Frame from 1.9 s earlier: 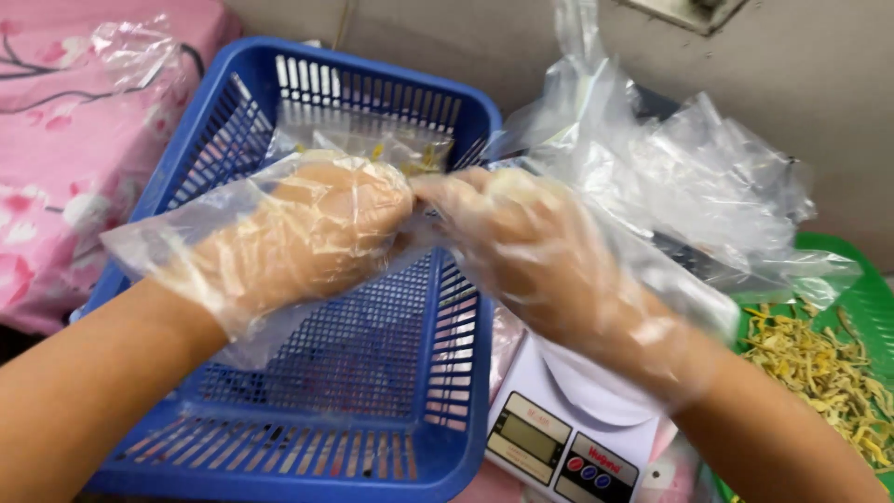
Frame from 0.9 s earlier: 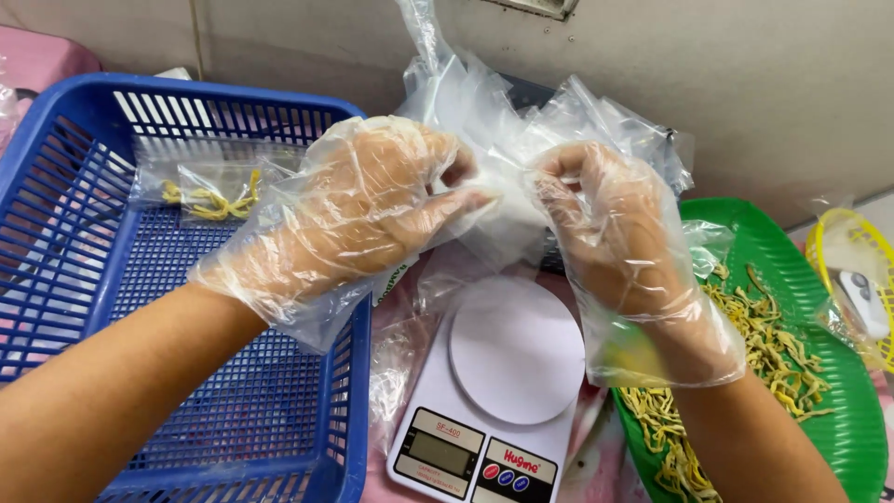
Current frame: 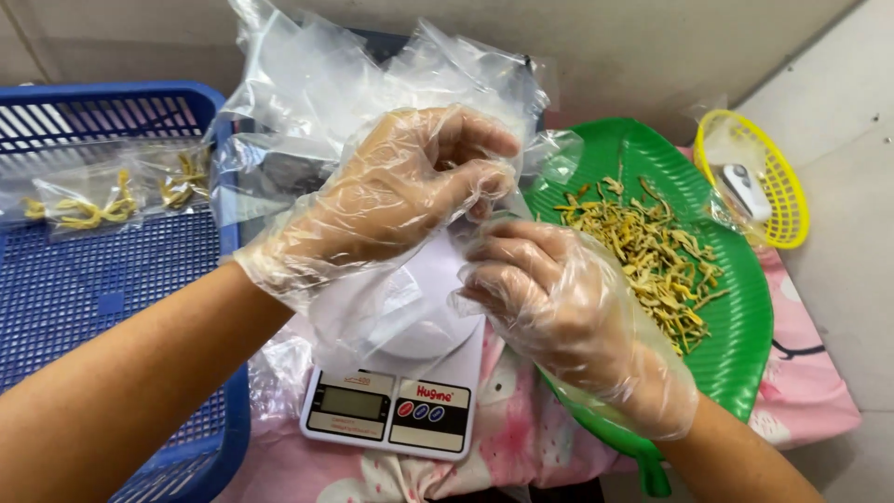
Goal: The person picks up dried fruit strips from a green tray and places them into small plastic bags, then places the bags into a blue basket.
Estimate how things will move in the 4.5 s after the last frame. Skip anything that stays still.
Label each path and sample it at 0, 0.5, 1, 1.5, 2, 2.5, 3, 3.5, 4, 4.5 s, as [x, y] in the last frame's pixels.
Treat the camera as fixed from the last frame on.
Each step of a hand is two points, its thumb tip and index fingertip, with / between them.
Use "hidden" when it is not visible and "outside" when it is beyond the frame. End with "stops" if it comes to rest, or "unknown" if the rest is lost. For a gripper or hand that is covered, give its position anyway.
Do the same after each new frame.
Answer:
small clear plastic bag: [492, 231] [683, 219] [664, 246] [673, 262] [643, 276] [621, 294] [628, 308] [632, 301] [648, 302] [651, 303]
left hand: [491, 173]/[510, 155] [658, 239]/[700, 234] [622, 234]/[649, 233] [609, 279]/[622, 240] [612, 297]/[634, 257] [578, 251]/[565, 261] [658, 271]/[624, 290] [632, 261]/[614, 278] [659, 258]/[663, 242] [652, 247]/[655, 254]
right hand: [460, 290]/[474, 278] [623, 252]/[581, 208] [705, 295]/[699, 179] [749, 255]/[772, 233] [709, 254]/[751, 233] [705, 315]/[718, 288] [645, 296]/[636, 305] [632, 299]/[630, 311] [639, 297]/[651, 308] [654, 307]/[657, 327]

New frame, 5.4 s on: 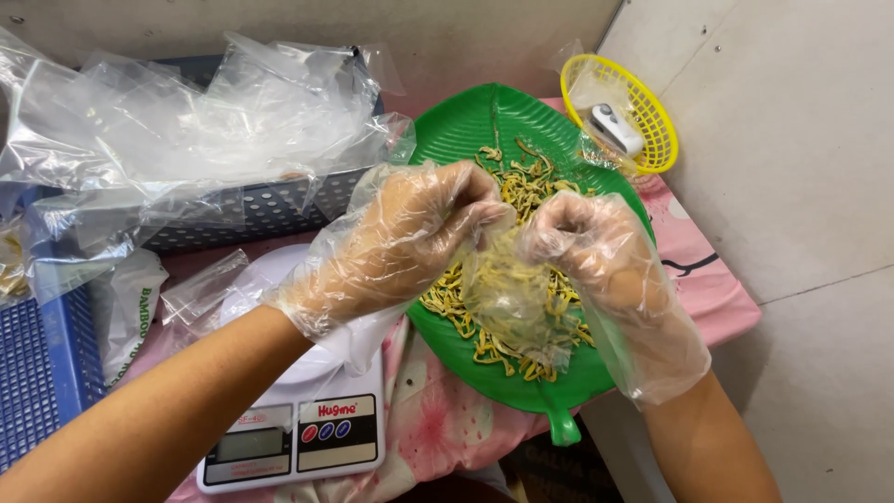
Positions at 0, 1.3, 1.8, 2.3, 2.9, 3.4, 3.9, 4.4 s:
left hand: [493, 202]/[480, 221] [477, 277]/[480, 282] [460, 271]/[471, 271] [475, 276]/[471, 280] [471, 269]/[469, 271] [459, 268]/[465, 273] [473, 269]/[473, 265] [468, 262]/[478, 240]
right hand: [532, 234]/[536, 247] [479, 298]/[471, 293] [509, 255]/[496, 248] [513, 261]/[503, 251] [545, 242]/[532, 228] [514, 261]/[507, 262] [489, 245]/[493, 249] [486, 254]/[486, 247]

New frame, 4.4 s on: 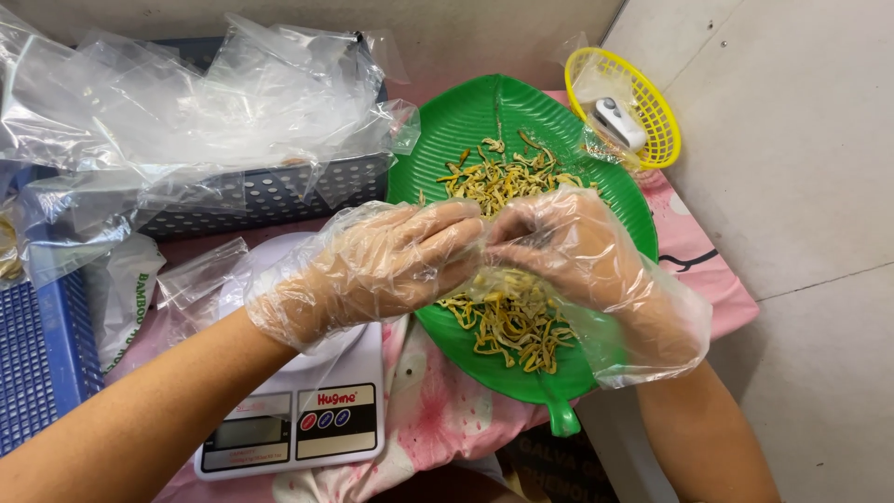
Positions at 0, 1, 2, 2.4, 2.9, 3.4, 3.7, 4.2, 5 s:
small clear plastic bag: [510, 279] [519, 282] [515, 279] [520, 283] [518, 282] [497, 284] [488, 292] [473, 303] [481, 304]
pinch of dried fruit strips: hidden hidden [529, 231] [537, 208] [509, 207] [483, 245] [474, 251] [463, 260] [467, 261]
left hand: [475, 256]/[485, 233] [471, 254]/[470, 244] [471, 249]/[467, 249] [471, 249]/[466, 250] [477, 248]/[474, 251] [475, 247]/[477, 241] [474, 229]/[471, 225] [465, 222]/[469, 221] [459, 227]/[467, 232]
right hand: [492, 248]/[491, 241] [532, 211]/[528, 200] [540, 224]/[519, 213] [545, 217]/[532, 190] [520, 221]/[515, 199] [495, 253]/[489, 244] [481, 275]/[477, 240] [502, 247]/[487, 242] [482, 249]/[485, 246]

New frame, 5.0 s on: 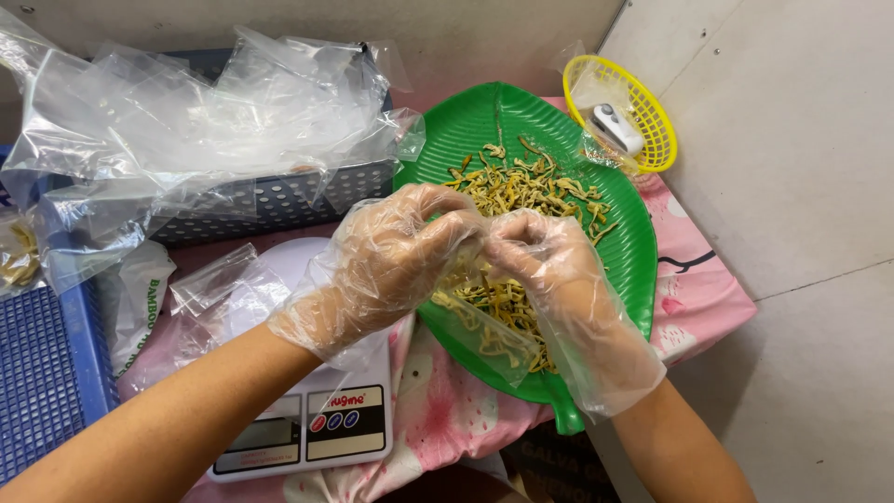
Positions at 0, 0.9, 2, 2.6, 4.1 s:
small clear plastic bag: [482, 305] [496, 306] [486, 256] [487, 254] [514, 117]
pinch of dried fruit strips: [468, 263] hidden [508, 241] [512, 224] hidden
left hand: [461, 228]/[469, 233] [458, 211]/[470, 214] [465, 261]/[509, 254] [495, 275]/[515, 264] [524, 156]/[538, 174]
right hand: [483, 251]/[486, 248] [458, 273]/[458, 262] [522, 213]/[524, 203] [525, 172]/[530, 187] [519, 261]/[499, 269]

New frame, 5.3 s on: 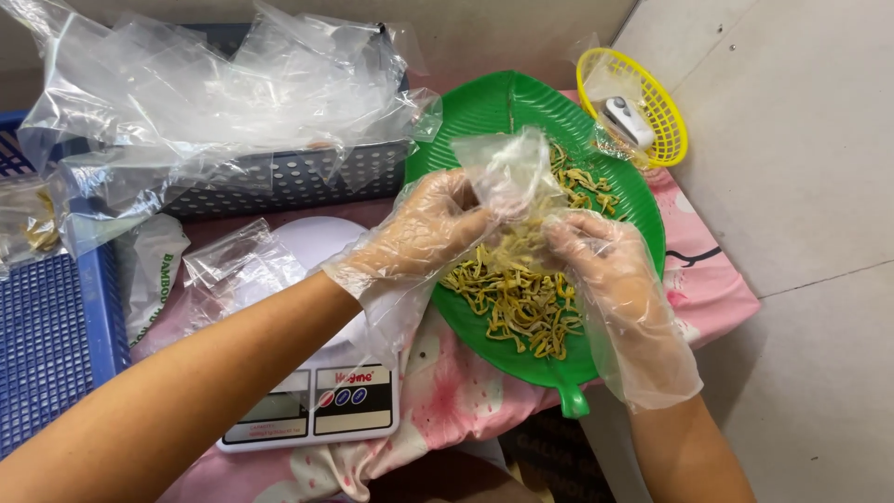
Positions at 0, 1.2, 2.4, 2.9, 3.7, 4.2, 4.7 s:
small clear plastic bag: [508, 189] [503, 175] [524, 277] [539, 239] [498, 293] [500, 248] [506, 254]
pinch of dried fruit strips: hidden hidden [543, 267] [560, 225] [516, 261] [522, 241] [525, 238]
left hand: [501, 215]/[510, 217] [494, 149]/[500, 164] [509, 233]/[489, 237] [503, 283]/[485, 246] [513, 212]/[509, 229] [475, 170]/[453, 144] [493, 217]/[490, 173]
right hand: [551, 233]/[545, 224] [488, 257]/[472, 239] [612, 270]/[574, 253] [625, 207]/[594, 179] [554, 230]/[499, 215] [590, 217]/[538, 209] [581, 210]/[530, 207]

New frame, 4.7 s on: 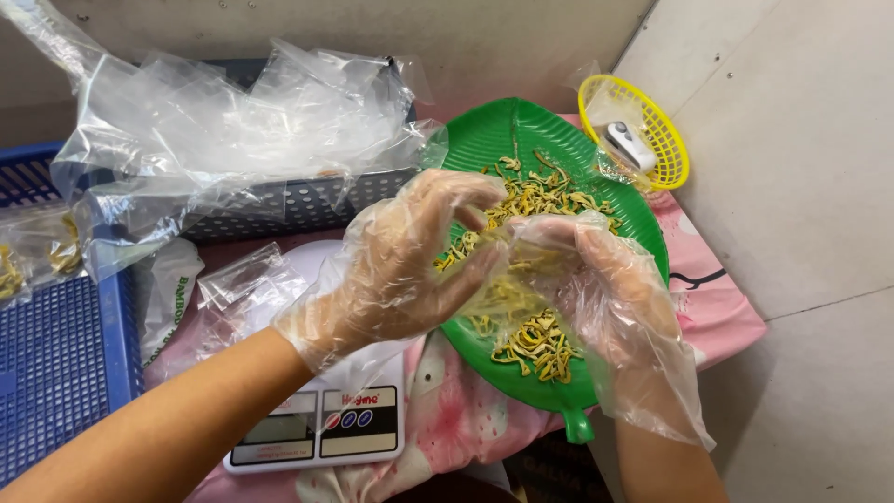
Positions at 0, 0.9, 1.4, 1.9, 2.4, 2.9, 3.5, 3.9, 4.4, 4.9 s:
small clear plastic bag: [510, 279] [504, 262] [510, 258] [513, 248] [513, 249] [545, 244] [578, 203] [593, 161] [563, 145] [569, 165]
pinch of dried fruit strips: [528, 263] [522, 244] [528, 247] [509, 255] [522, 242] [545, 223] [615, 169] [652, 129] [599, 120] [615, 127]
left hand: [497, 244]/[493, 203] [487, 222]/[508, 217] [501, 236]/[513, 222] [500, 225]/[507, 215] [501, 231]/[494, 226] [514, 297]/[511, 270] [492, 257]/[486, 257] [463, 214]/[467, 235] [471, 209]/[478, 203] [493, 248]/[474, 264]
right hand: [582, 237]/[534, 233] [577, 218]/[561, 230] [572, 217]/[551, 216] [531, 250]/[520, 228] [514, 266]/[520, 238] [552, 237]/[558, 214] [611, 185]/[622, 165] [641, 146]/[656, 124] [591, 139]/[590, 127] [612, 141]/[617, 125]

